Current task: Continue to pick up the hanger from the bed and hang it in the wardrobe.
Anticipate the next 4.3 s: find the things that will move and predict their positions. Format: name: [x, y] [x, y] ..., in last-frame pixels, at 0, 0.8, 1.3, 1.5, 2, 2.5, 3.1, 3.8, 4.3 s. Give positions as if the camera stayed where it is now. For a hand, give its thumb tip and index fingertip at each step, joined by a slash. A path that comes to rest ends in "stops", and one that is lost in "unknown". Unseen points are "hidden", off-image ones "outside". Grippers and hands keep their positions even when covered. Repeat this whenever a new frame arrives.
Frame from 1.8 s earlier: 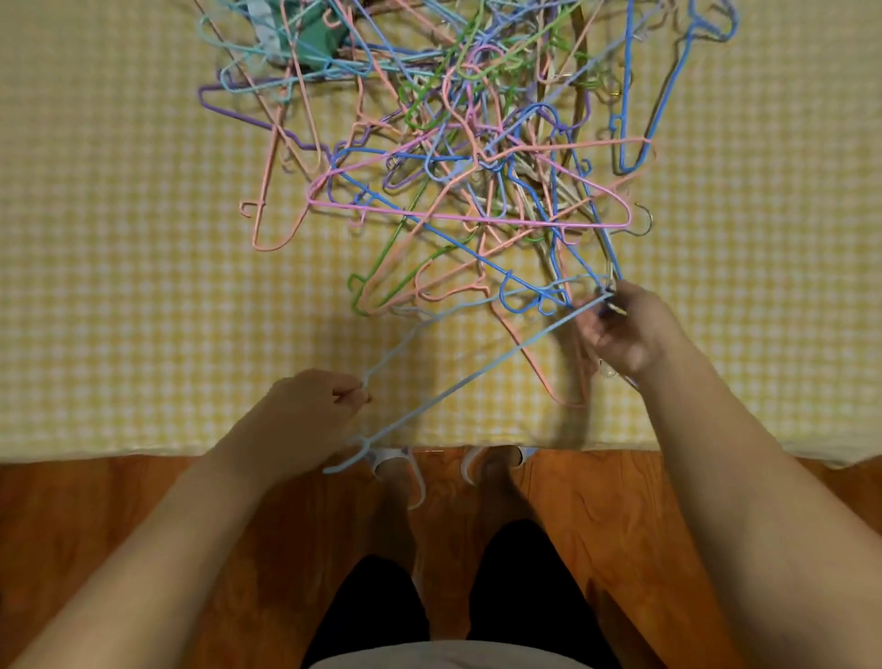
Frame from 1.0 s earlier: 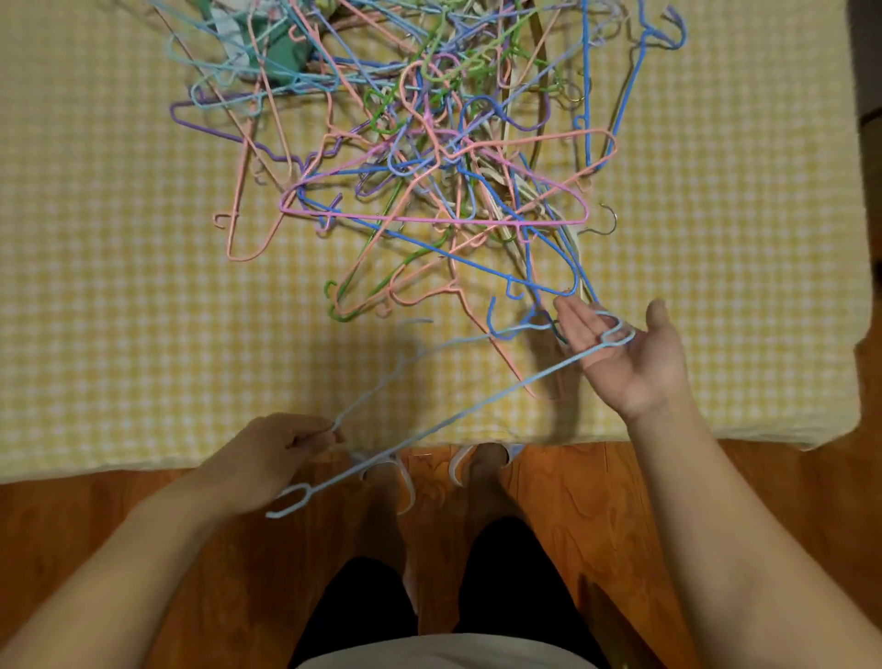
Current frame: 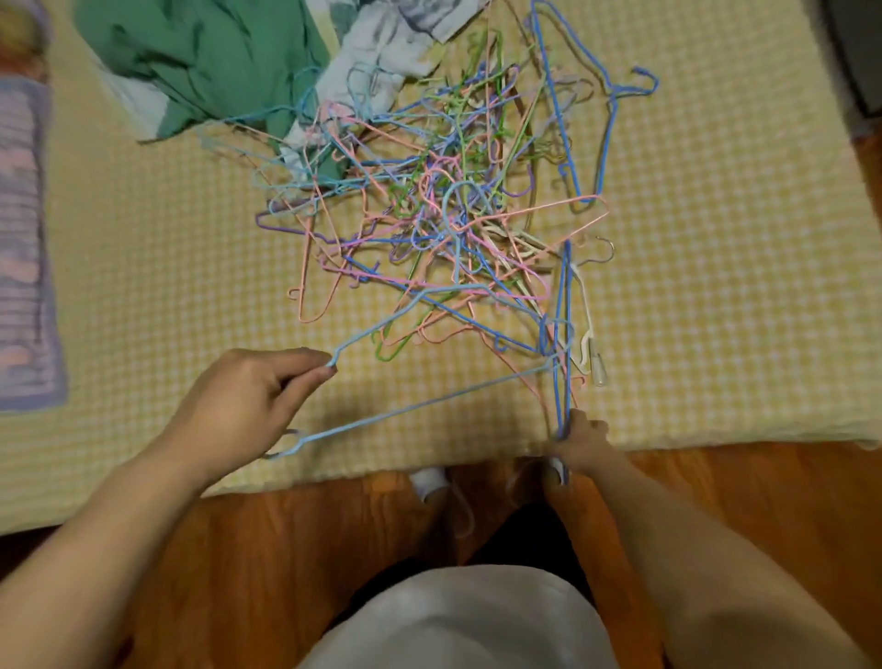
light blue hanger: [438, 352] [473, 338] [560, 194] [742, 208] outside hidden hidden hidden hidden
blue hanger: [558, 352] [693, 396] outside outside outside hidden hidden hidden hidden
left hand: [325, 368]/[333, 360] [345, 355]/[361, 365] [542, 309]/[537, 283] [614, 320]/[652, 295] outside unknown
right hand: [537, 450]/[566, 433] [745, 495]/[762, 437] [858, 425]/[875, 413] outside outside unknown

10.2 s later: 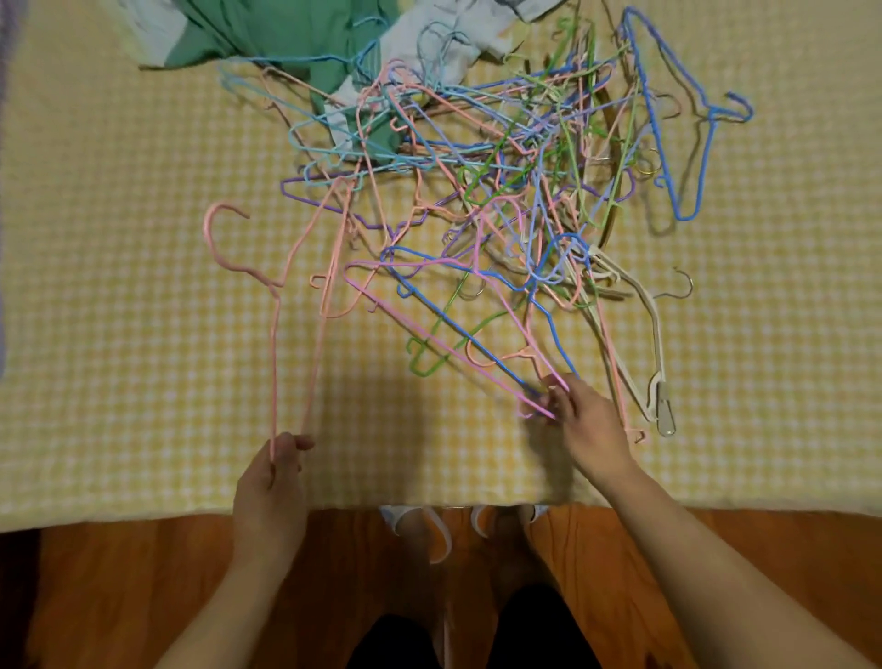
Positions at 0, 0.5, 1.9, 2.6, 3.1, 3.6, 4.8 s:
peach hanger: [299, 317] [251, 284] outside hidden hidden hidden hidden
pink hanger: [462, 321] [482, 313] outside hidden hidden hidden hidden
left hand: [280, 432]/[313, 442] [253, 420]/[283, 400] outside unknown
right hand: [558, 386]/[542, 390] [592, 345]/[581, 363] outside unknown

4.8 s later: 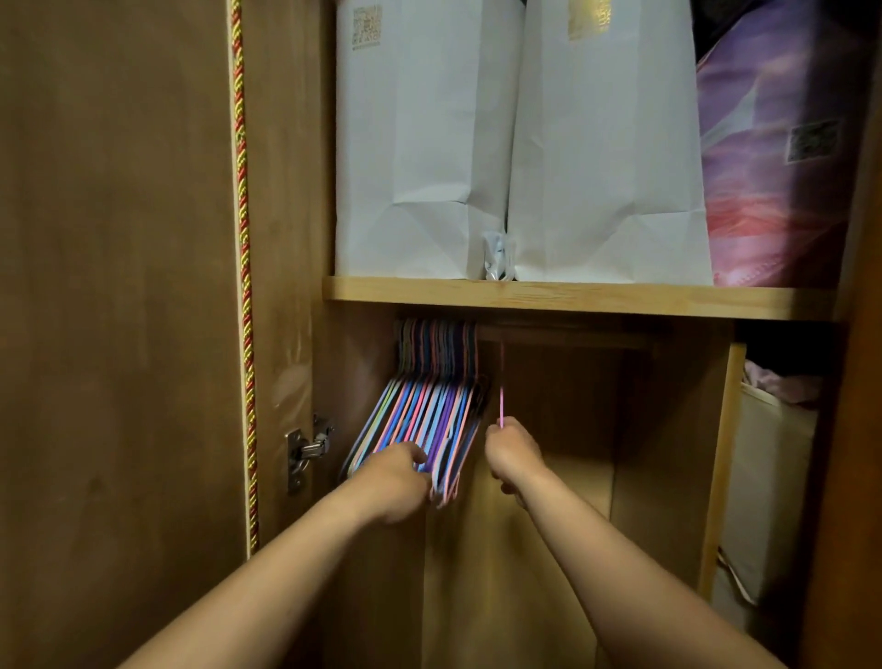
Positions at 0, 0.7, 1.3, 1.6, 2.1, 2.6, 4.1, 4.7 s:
pink hanger: [502, 410] [478, 448] hidden hidden hidden hidden hidden hidden
left hand: [429, 472]/[427, 454] [364, 542]/[367, 532] unknown
right hand: [494, 425]/[486, 430] [399, 466]/[388, 452] unknown

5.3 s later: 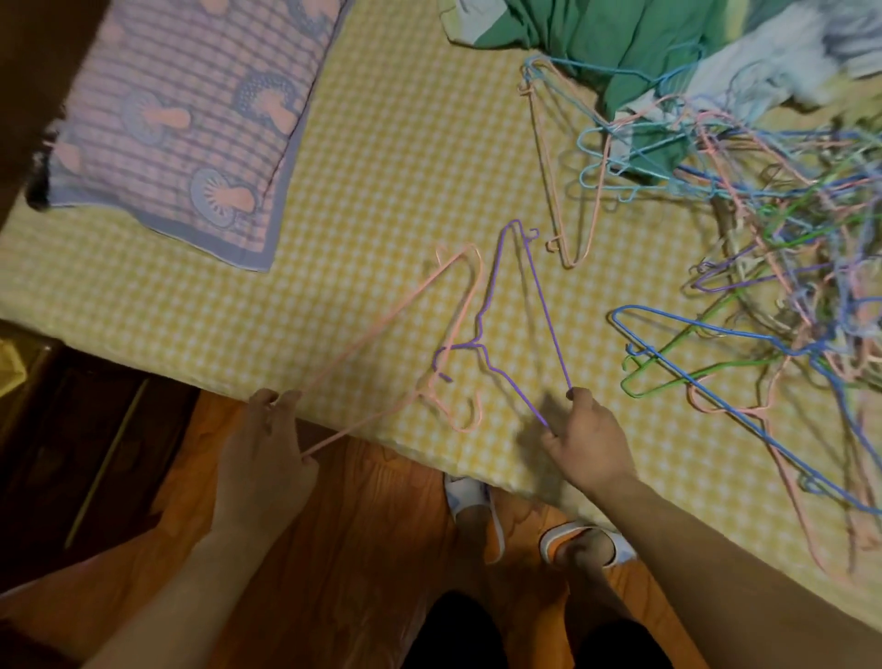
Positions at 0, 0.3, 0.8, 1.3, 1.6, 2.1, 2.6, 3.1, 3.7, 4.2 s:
peach hanger: [397, 352] [445, 323] [738, 505] outside outside hidden outside hidden hidden hidden
purple hanger: [521, 335] [638, 330] outside hidden hidden hidden hidden hidden hidden hidden
left hand: [304, 469]/[290, 400] [300, 468]/[284, 380] outside outside unknown
right hand: [543, 429]/[571, 397] [645, 481]/[693, 443] outside unknown

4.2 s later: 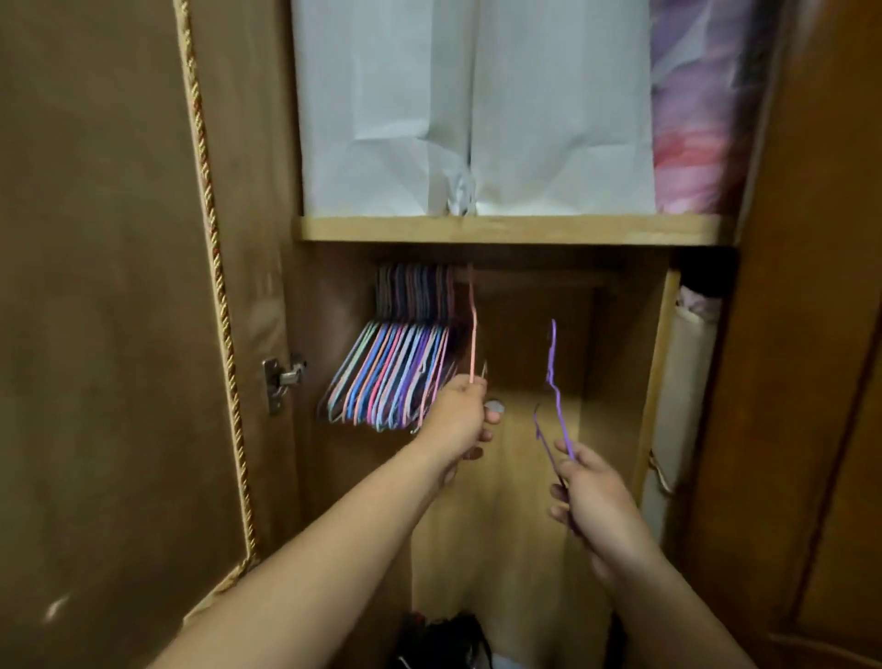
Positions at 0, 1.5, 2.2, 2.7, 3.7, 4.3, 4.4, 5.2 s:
peach hanger: [475, 361] [440, 373] hidden hidden hidden hidden hidden hidden
purple hanger: [555, 421] [458, 347] hidden hidden hidden hidden hidden hidden
left hand: [478, 381]/[493, 391] [372, 379]/[375, 378] outside unknown
right hand: [559, 458]/[551, 436] [452, 358]/[458, 356] outside unknown

